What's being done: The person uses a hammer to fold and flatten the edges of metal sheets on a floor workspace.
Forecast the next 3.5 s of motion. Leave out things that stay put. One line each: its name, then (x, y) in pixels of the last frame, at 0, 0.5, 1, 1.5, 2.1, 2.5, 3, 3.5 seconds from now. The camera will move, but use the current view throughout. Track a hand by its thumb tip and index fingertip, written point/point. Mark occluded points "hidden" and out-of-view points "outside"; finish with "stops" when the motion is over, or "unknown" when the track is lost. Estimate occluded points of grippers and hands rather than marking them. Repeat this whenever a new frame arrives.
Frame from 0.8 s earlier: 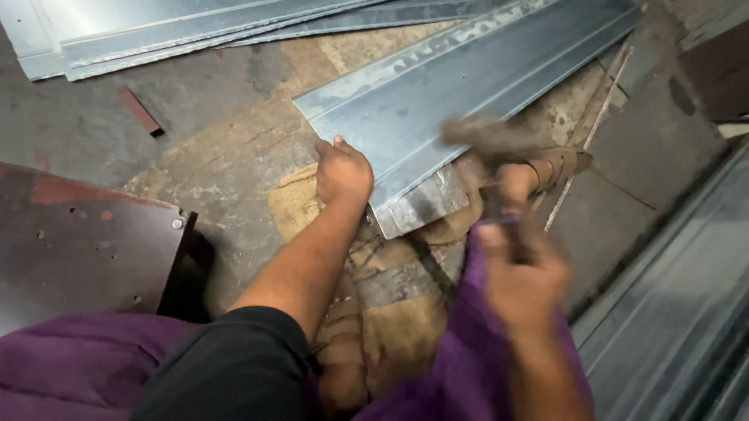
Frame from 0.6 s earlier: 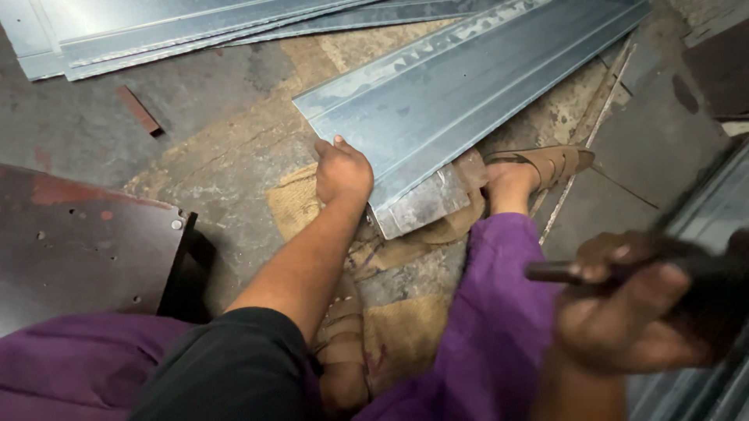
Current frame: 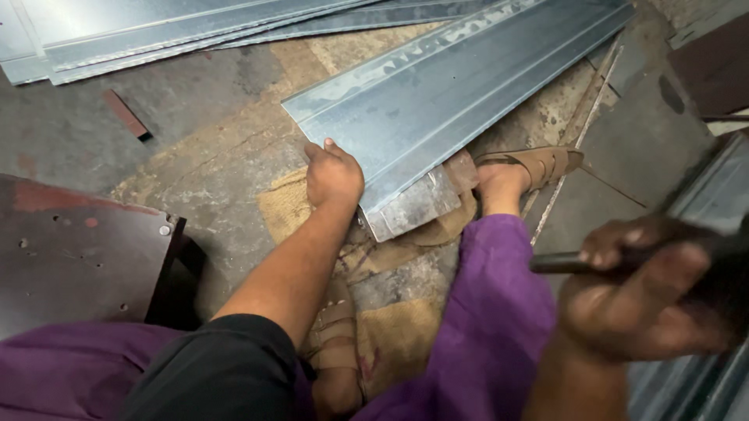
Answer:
hammer with dark handle: (696, 257) (636, 146) (489, 166) (448, 190) (452, 189) (684, 218) (670, 141) (523, 160)
right hand: (638, 248)/(634, 235) (586, 197)/(573, 216) (489, 208)/(498, 198) (453, 226)/(459, 205) (455, 212)/(465, 202) (627, 228)/(608, 219) (617, 188)/(594, 194) (499, 202)/(512, 179)

